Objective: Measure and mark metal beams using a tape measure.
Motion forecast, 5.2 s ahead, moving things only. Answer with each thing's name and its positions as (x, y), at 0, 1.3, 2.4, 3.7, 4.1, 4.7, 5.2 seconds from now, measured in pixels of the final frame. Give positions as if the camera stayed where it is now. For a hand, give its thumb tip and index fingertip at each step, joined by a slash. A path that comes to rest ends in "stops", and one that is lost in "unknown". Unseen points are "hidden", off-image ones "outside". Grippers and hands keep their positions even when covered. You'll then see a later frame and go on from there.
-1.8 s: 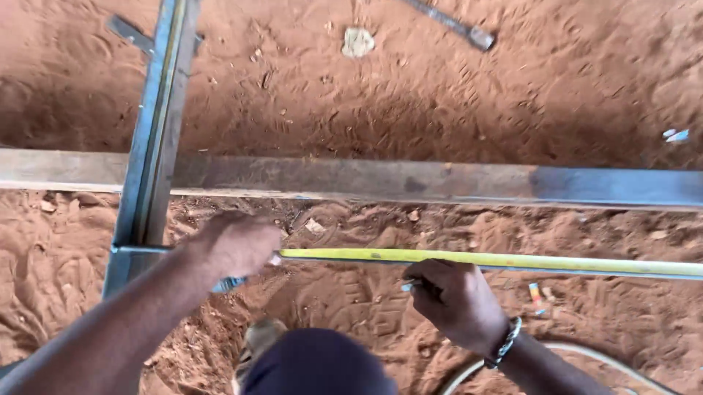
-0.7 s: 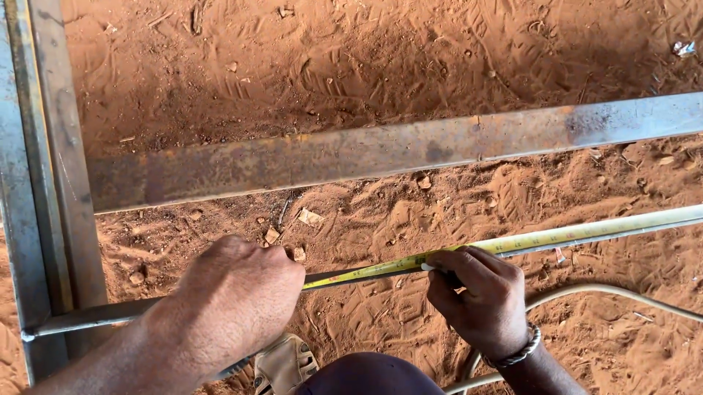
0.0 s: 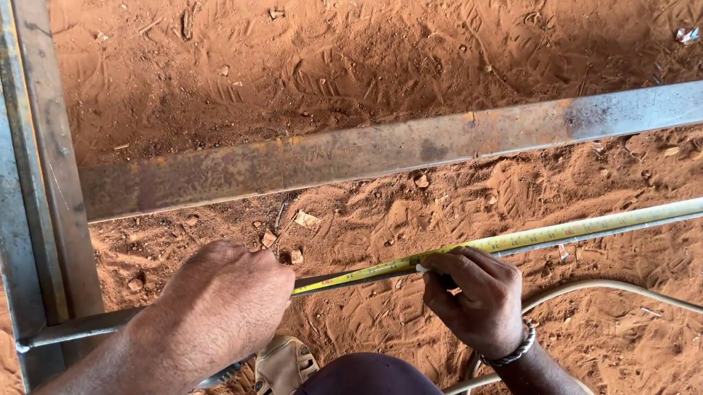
yellow tape measure: (379, 270) (309, 276) (296, 284) (293, 286) (243, 291) (205, 299) (194, 305)
white chalk piece: (422, 268) (335, 285) (334, 283) (337, 293) (302, 324) (247, 299) (245, 301)
left hand: (263, 309)/(250, 311) (206, 305)/(190, 310) (189, 327)/(176, 315) (190, 320)/(176, 317) (108, 337)/(100, 328) (104, 328)/(89, 327) (103, 335)/(85, 341)
right hand: (428, 274)/(428, 259) (346, 293)/(340, 277) (343, 287)/(340, 273) (350, 293)/(347, 283) (310, 329)/(309, 310) (258, 304)/(251, 285) (256, 305)/(248, 288)

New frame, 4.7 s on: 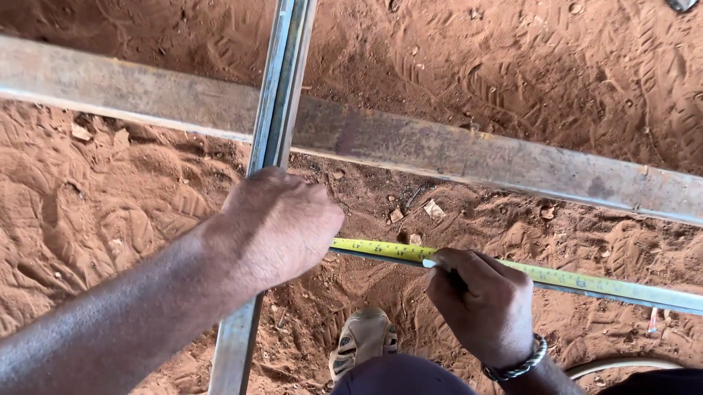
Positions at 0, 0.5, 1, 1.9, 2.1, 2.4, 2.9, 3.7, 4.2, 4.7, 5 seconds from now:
yellow tape measure: (395, 250) (394, 252) (392, 252) (390, 251) (390, 251) (393, 253) (394, 255) (385, 255) (345, 240) (304, 237) (294, 237)
white chalk piece: (429, 263) (426, 265) (426, 264) (426, 267) (425, 266) (424, 271) (424, 266) (419, 296) (370, 284) (341, 253) (342, 252)
left hand: (302, 244)/(288, 239) (308, 250)/(292, 249) (310, 247)/(297, 250) (311, 247)/(295, 250) (312, 248)/(297, 251) (306, 250)/(290, 251) (299, 262)/(284, 260) (251, 245)/(243, 238) (204, 233)/(194, 226) (190, 232)/(191, 233) (199, 233)/(186, 238)
right hand: (438, 271)/(440, 253) (435, 272)/(436, 254) (435, 271)/(436, 256) (433, 275)/(437, 258) (433, 276)/(436, 259) (434, 280)/(435, 266) (432, 272)/(436, 262) (428, 302)/(428, 288) (377, 290)/(376, 273) (349, 257)/(350, 243) (347, 256)/(349, 243)

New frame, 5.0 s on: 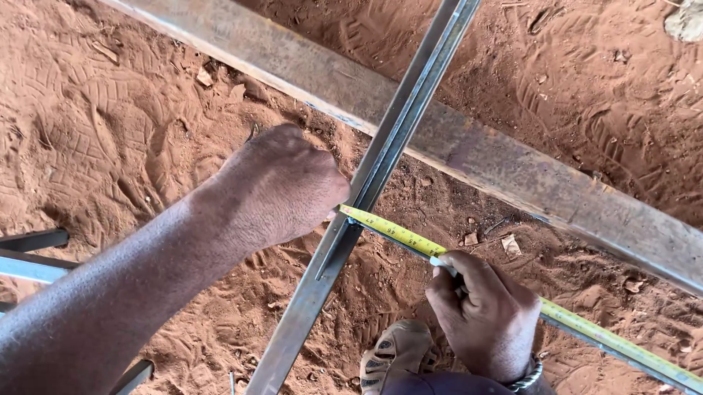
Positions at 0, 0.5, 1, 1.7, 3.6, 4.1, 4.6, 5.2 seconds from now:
yellow tape measure: (398, 233) (398, 230) (399, 229) (404, 227) hidden hidden hidden outside

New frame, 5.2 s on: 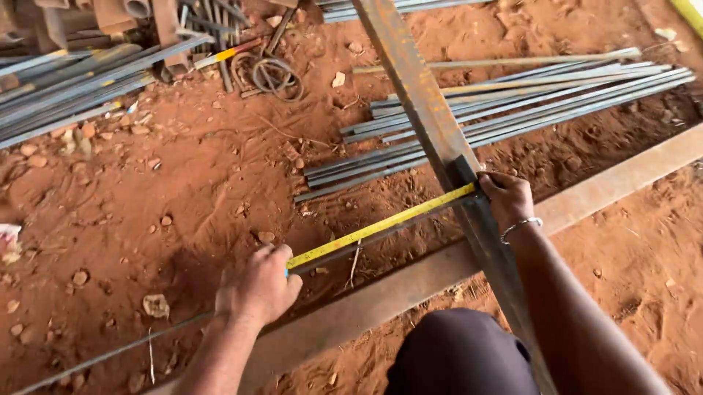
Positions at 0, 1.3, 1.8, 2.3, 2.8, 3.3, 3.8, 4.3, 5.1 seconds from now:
yellow tape measure: (368, 230) (378, 238) (368, 241) (369, 242) (367, 239) (367, 239) (367, 240) (365, 242) (357, 247)
white chalk piece: hidden hidden (458, 208) (452, 207) (451, 207) (452, 210) (450, 207) (450, 209) (404, 228)
left hand: (290, 277)/(281, 266) (288, 283)/(283, 286) (290, 282)/(288, 281) (294, 283)/(289, 283) (293, 281)/(290, 281) (296, 280)/(291, 279) (297, 280)/(292, 279) (294, 282)/(291, 280) (283, 287)/(281, 286)
right hand: (481, 178)/(478, 175) (492, 182)/(490, 176) (458, 209)/(456, 204) (459, 204)/(456, 202) (457, 205)/(451, 201) (456, 206)/(451, 200) (456, 205)/(451, 200) (455, 207)/(451, 201) (408, 231)/(401, 224)

